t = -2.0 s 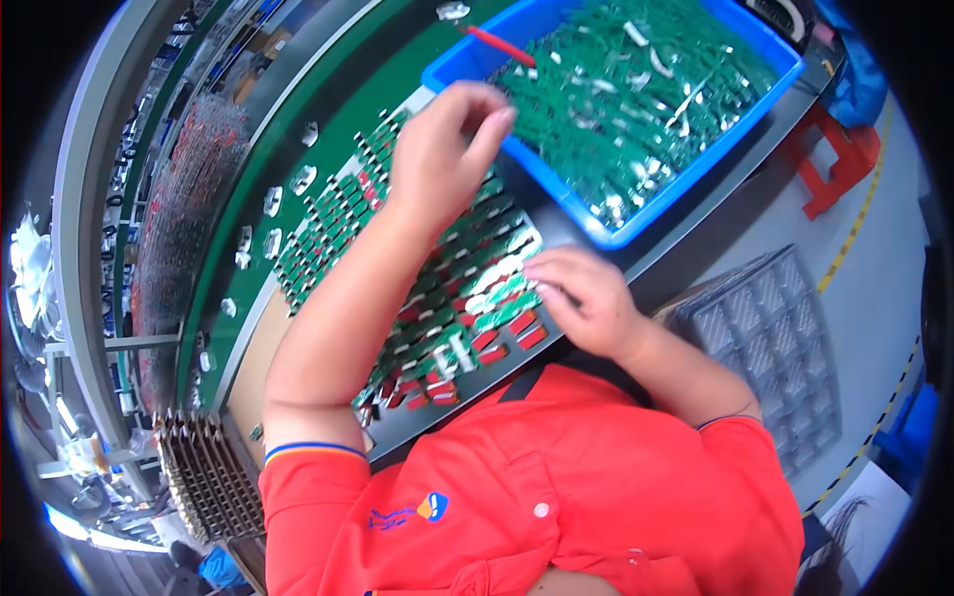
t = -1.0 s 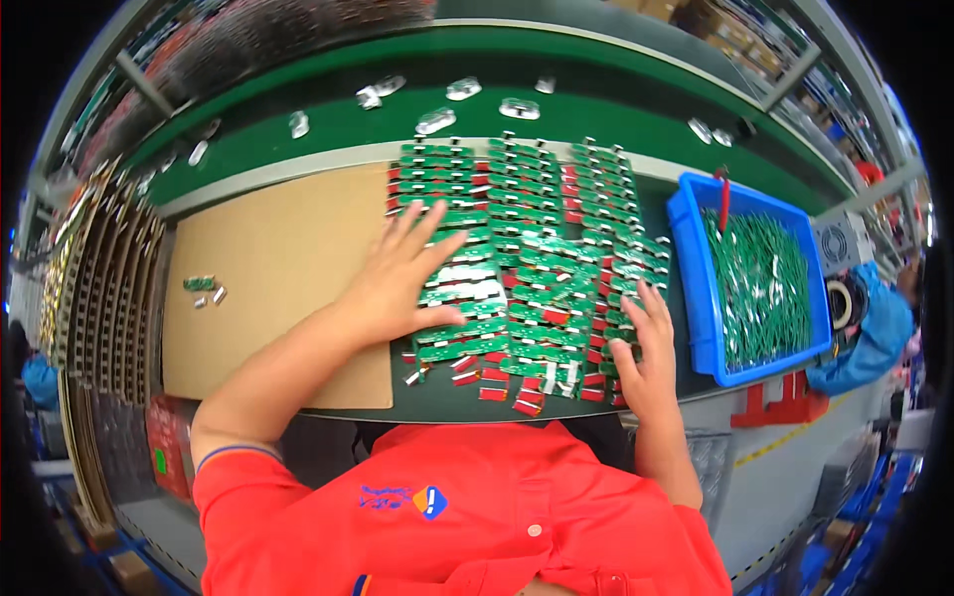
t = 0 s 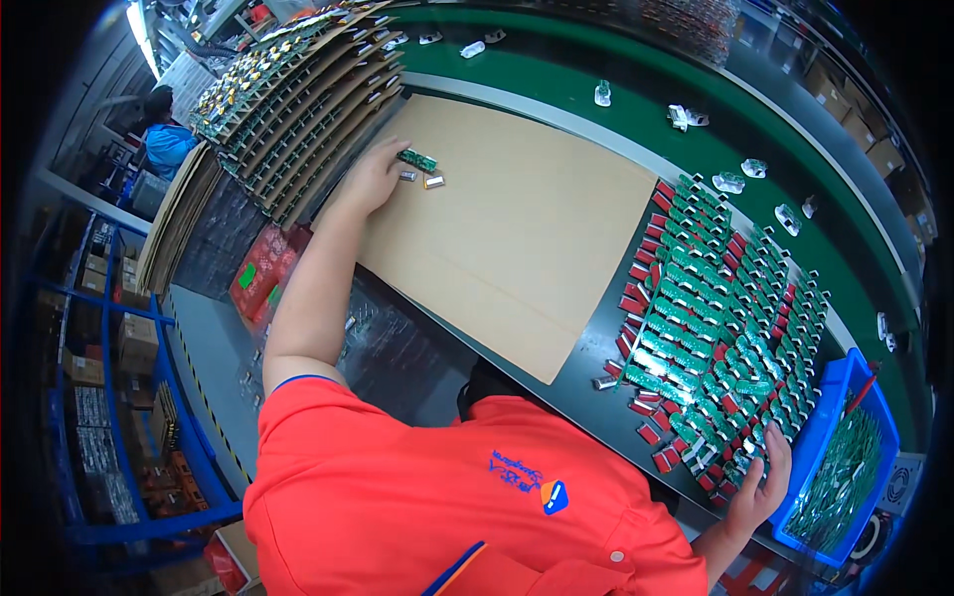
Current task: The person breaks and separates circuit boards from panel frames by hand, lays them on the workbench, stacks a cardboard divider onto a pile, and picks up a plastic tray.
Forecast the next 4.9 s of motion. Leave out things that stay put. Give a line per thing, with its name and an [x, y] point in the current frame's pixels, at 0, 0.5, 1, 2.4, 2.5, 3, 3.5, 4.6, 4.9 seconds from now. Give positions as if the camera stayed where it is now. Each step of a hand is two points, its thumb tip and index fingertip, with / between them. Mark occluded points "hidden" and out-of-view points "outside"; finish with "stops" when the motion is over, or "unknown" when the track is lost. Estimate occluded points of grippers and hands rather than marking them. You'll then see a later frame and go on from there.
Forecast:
green twin circuit board with two red batteries: [417, 159] [407, 151] [620, 248] [708, 475] [713, 480] [784, 514] [798, 544] [813, 528] [811, 527]
left hand: [395, 161]/[404, 141] [446, 167]/[420, 159] [568, 224]/[599, 238] [688, 471]/[715, 466] [695, 475]/[719, 472] [834, 485]/[833, 472] [839, 487]/[846, 482] [831, 505]/[823, 499] [827, 501]/[821, 497]
right hand: [759, 459]/[768, 434] [747, 478]/[756, 454] [732, 481]/[741, 455] [745, 489]/[729, 445] [755, 492]/[738, 449] [801, 550]/[793, 509] [798, 576]/[807, 543] [793, 569]/[805, 565] [794, 550]/[802, 555]

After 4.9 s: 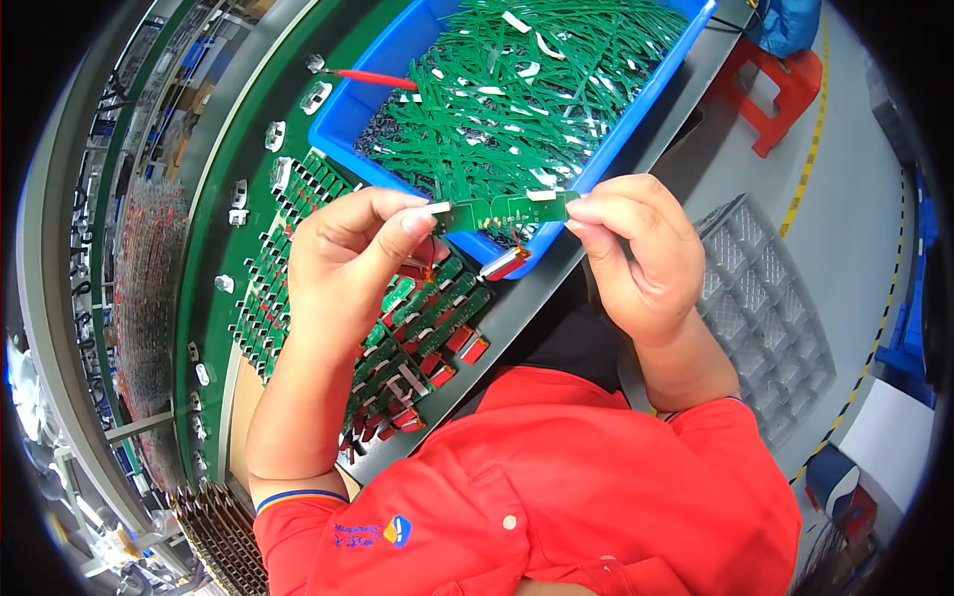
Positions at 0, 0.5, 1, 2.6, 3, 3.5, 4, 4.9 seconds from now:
green twin circuit board with two red batteries: [499, 212] [464, 250] [447, 282] [313, 371] [312, 369] [249, 385] [245, 412] [319, 390]
left hand: [420, 213]/[432, 213] [359, 266]/[376, 266] [310, 318]/[328, 298] [236, 455]/[251, 431] [231, 452]/[253, 422] [230, 444]/[234, 422] [232, 440]/[234, 423] [248, 455]/[263, 427]
right hand: [573, 221]/[579, 205] [563, 160]/[557, 136] [480, 312]/[468, 262] [279, 416]/[255, 398] [270, 405]/[249, 388] [337, 436]/[312, 423] [312, 519]/[298, 519] [300, 403]/[261, 388]

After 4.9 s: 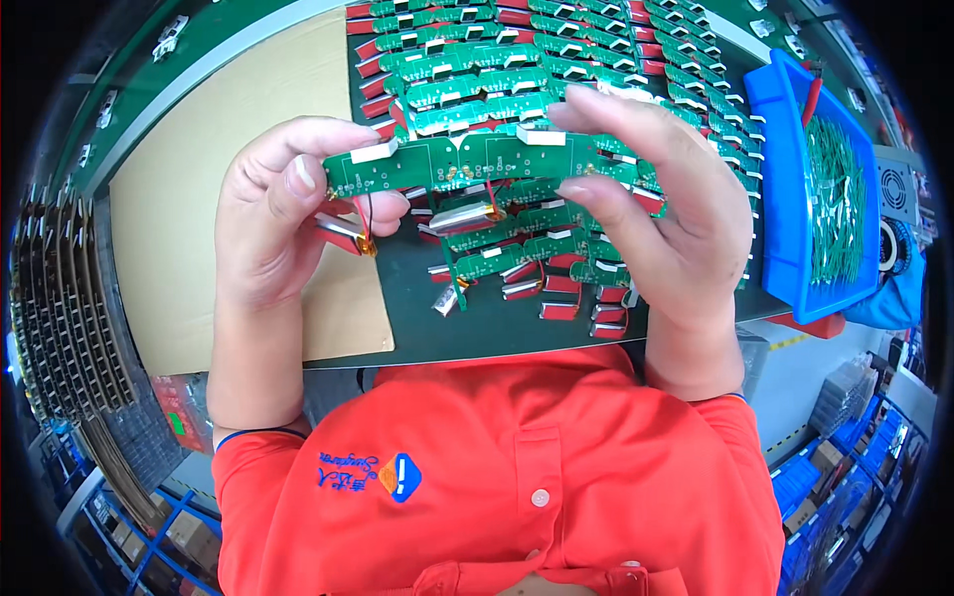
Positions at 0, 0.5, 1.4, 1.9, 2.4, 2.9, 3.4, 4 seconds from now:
green twin circuit board with two red batteries: [455, 159] [460, 178] [220, 55] [284, 42] [499, 202] hidden hidden hidden
brown cardboard divider sheet: [216, 209] [216, 209] [216, 209] [216, 209] [216, 209] [233, 218] [234, 269] [313, 454]
left hand: [278, 165]/[364, 134] [290, 173]/[376, 150] [213, 123]/[238, 83] [247, 99]/[284, 66] [305, 145]/[291, 106] [210, 325]/[200, 337] [227, 366]/[231, 353] [327, 528]/[318, 513]
right hand: [571, 185]/[576, 92] [566, 204]/[566, 141] [844, 187]/[823, 107] [895, 304]/[900, 252] [813, 310]/[797, 280] [709, 328]/[684, 320] [685, 336]/[662, 321] [581, 431]/[556, 422]

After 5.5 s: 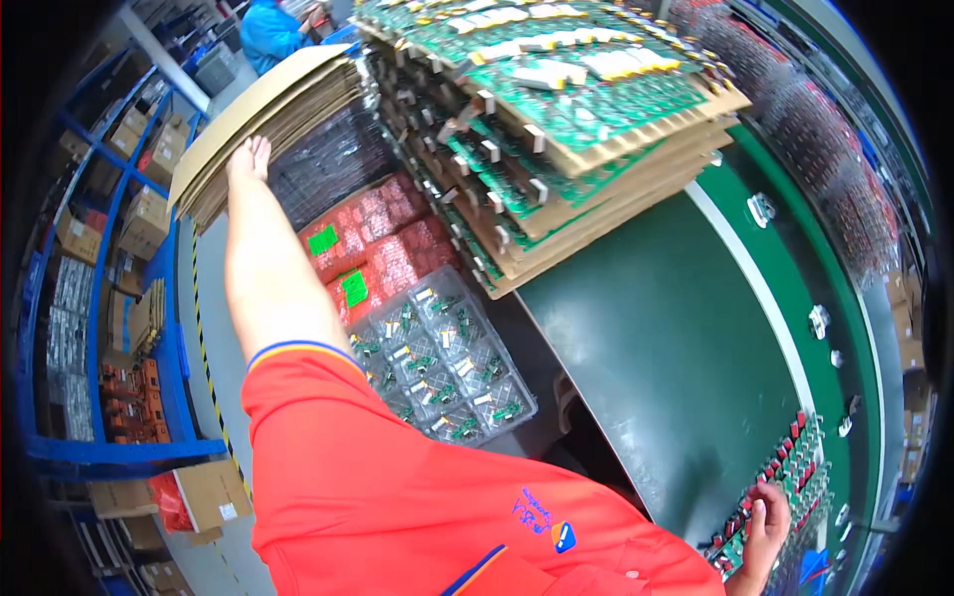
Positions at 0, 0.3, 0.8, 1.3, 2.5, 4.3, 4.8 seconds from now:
left hand: [234, 145]/[240, 142] [273, 181]/[279, 174] [713, 408]/[719, 406] [741, 364]/[738, 355] [797, 433]/[797, 418] outside outside/[717, 590]
right hand: [760, 501]/[760, 489] [788, 564]/[789, 556] outside outside outside outside unknown

